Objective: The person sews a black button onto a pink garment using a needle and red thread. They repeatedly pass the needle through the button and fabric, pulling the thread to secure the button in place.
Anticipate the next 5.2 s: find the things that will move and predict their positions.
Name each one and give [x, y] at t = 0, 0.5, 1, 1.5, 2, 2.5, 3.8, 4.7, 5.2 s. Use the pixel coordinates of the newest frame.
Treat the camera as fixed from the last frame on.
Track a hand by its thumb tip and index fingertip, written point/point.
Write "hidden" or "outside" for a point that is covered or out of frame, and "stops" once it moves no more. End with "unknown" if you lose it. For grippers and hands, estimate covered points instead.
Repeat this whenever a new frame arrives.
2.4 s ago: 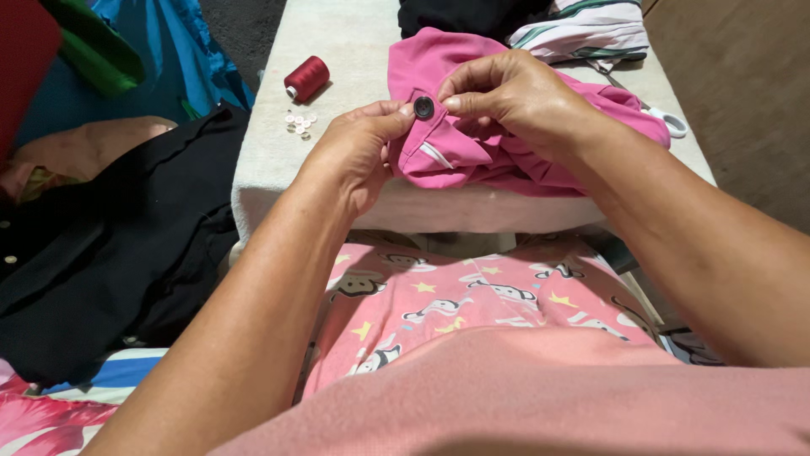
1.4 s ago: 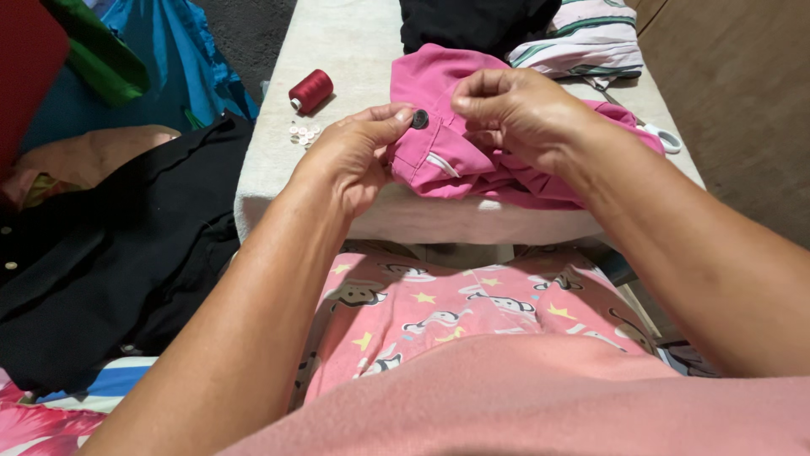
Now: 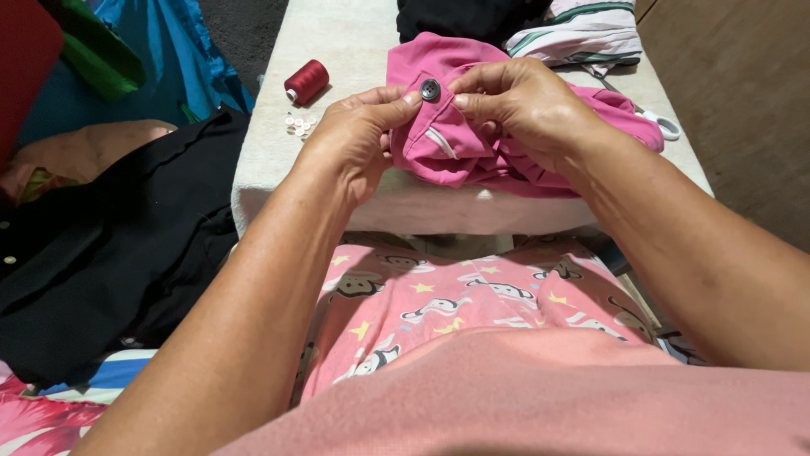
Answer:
pink garment: [487, 137] [495, 140] [495, 140] [494, 141] [490, 141] [485, 128] [502, 124] stops
black button: [430, 90] [435, 93] [435, 89] [435, 87] [435, 87] [430, 89] [422, 117] stops
left hand: [415, 96]/[417, 94] [423, 97]/[430, 102] [423, 92]/[428, 103] [426, 92]/[433, 100] [426, 95]/[433, 101] [423, 91]/[424, 98] [417, 120]/[413, 130] stops
right hand: [456, 100]/[449, 97] [458, 102]/[450, 99] [460, 98]/[452, 94] [464, 96]/[456, 89] [458, 101]/[443, 90] [453, 71]/[449, 59] unknown

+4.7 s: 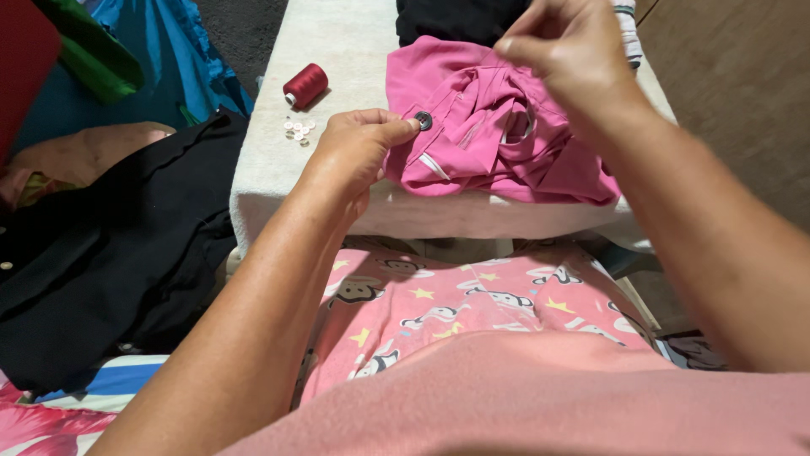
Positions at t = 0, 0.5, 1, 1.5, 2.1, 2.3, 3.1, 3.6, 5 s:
pink garment: [500, 127] [500, 124] [505, 126] [503, 126] [483, 143] [479, 145] [466, 170] [479, 149] [500, 170]
black button: [423, 120] [424, 120] [421, 128] [420, 124] [427, 116] [428, 117] [425, 121] [424, 117] [451, 117]
sewing needle with red thread: hidden [573, 25] hidden hidden [438, 105] [441, 111] hidden hidden hidden
left hand: [417, 123]/[413, 132] [418, 123]/[413, 134] [417, 131]/[415, 141] [415, 125]/[412, 135] [418, 120]/[416, 129] [418, 121]/[416, 130] [418, 122]/[410, 131] [416, 118]/[411, 125] [439, 118]/[439, 116]
right hand: [501, 46]/[510, 43] outside [555, 1]/[569, 1] [515, 29]/[520, 27] [459, 99]/[458, 88] [458, 109]/[454, 97] [436, 118]/[441, 89] [445, 94]/[450, 71] [451, 103]/[450, 96]

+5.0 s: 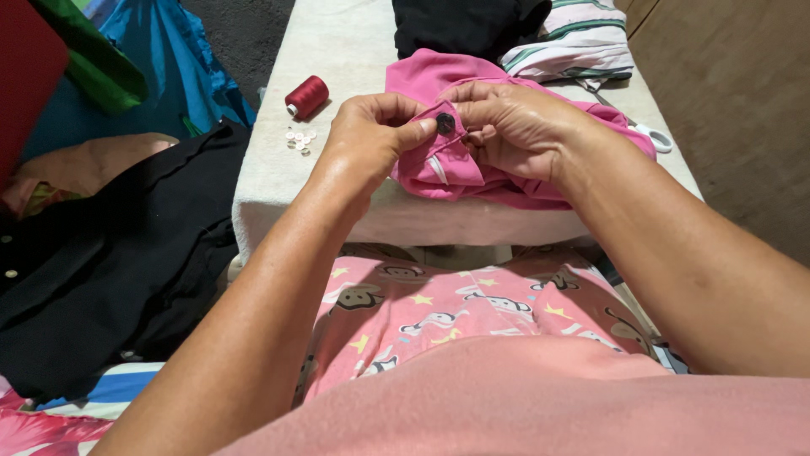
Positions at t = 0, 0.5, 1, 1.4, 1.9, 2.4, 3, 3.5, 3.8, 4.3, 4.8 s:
pink garment: [494, 175] [492, 178] [491, 177] [490, 137] [497, 133] [497, 135] [490, 141] [497, 133] stops
black button: [444, 123] [448, 118] [450, 112] [425, 106] [415, 110] [414, 111] [416, 112] [417, 109] [423, 110] [433, 115] [417, 110]
left hand: [433, 125]/[432, 122] [439, 126]/[439, 121] [443, 119]/[442, 114] [423, 112]/[420, 116] [410, 114]/[411, 121] [409, 115]/[413, 120] [411, 117]/[413, 120] [412, 114]/[416, 118] [411, 114]/[418, 120] [416, 115]/[426, 123] [401, 112]/[407, 121]
right hand: [444, 109]/[443, 103] [452, 97]/[444, 94] [463, 85]/[449, 94] [518, 45]/[515, 56] [584, 6]/[573, 13] [569, 18]/[559, 23] [460, 80]/[462, 80] [552, 4]/[555, 5] [561, 2]/[566, 6] [582, 6]/[582, 10] [617, 6]/[630, 7]

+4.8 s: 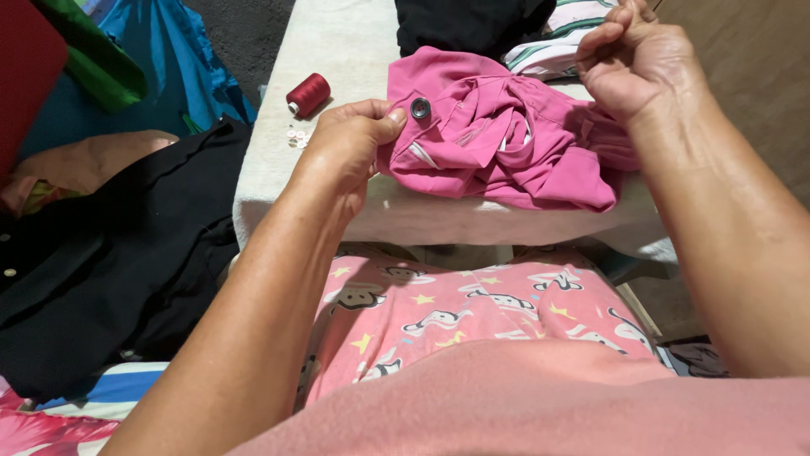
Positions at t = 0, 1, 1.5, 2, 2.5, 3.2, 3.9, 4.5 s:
pink garment: [501, 134] [492, 148] [484, 158] [484, 160] [488, 160] [494, 166] [494, 157] [487, 141]
right hand: [621, 5]/[634, 6] [452, 98]/[440, 97] [449, 117]/[441, 117] [446, 120]/[441, 121] [436, 116]/[438, 118] [442, 122]/[442, 130] [454, 109]/[444, 114] [476, 73]/[484, 83]

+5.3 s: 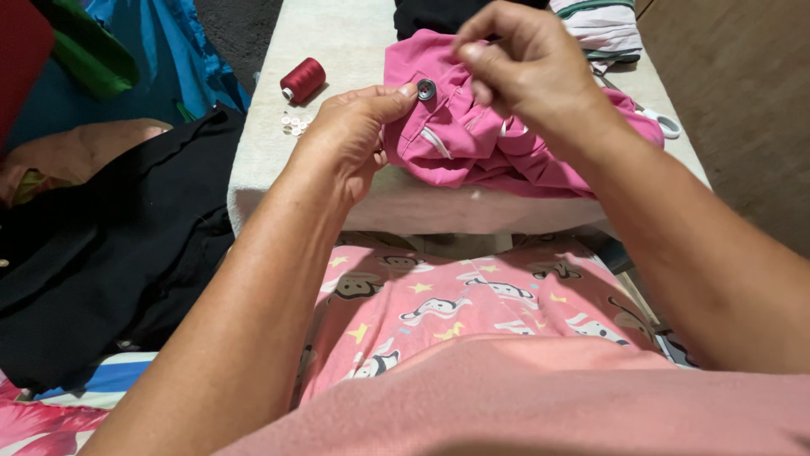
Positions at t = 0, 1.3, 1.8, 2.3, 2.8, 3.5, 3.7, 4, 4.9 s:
sewing needle with red thread: hidden hidden hidden [441, 88] [445, 78] [451, 63] [457, 73] hidden hidden
left hand: [412, 89]/[420, 93] [415, 87]/[423, 92] [416, 98]/[416, 104] [417, 94]/[419, 96] [420, 92]/[420, 94] [414, 88]/[416, 90] [417, 90]/[417, 94] [421, 98]/[422, 100] [424, 101]/[430, 105]
right hand: [462, 50]/[461, 56] [435, 87]/[440, 86] [451, 71]/[458, 81] [446, 85]/[441, 92] [463, 61]/[453, 65] [461, 57]/[463, 70] [463, 66]/[463, 76] [481, 76]/[484, 77] [495, 71]/[495, 70]

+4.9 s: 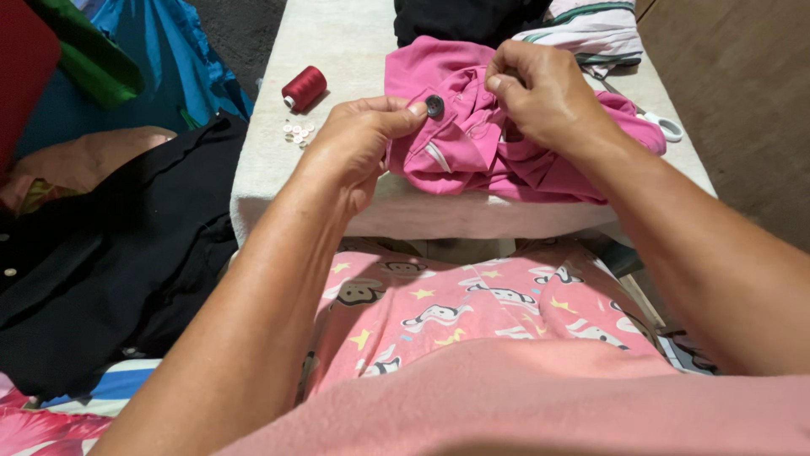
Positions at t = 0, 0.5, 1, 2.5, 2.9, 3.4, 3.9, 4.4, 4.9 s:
pink garment: [496, 132] [500, 124] [502, 127] [486, 141] [480, 141] [487, 141] stops
black button: [434, 106] [386, 114] [405, 146] [420, 107] [419, 93] [423, 96] [423, 91] stops
left hand: [423, 109]/[429, 113] [378, 117]/[387, 119] [399, 146]/[406, 153] [409, 109]/[415, 115] [408, 95]/[414, 99] [409, 99]/[415, 102] [408, 95]/[417, 98] stops
right hand: [493, 80]/[493, 78] [629, 9]/[612, 10] outside [442, 99]/[434, 95] [446, 98]/[436, 94] [447, 104]/[441, 101] [449, 101]/[442, 92] stops

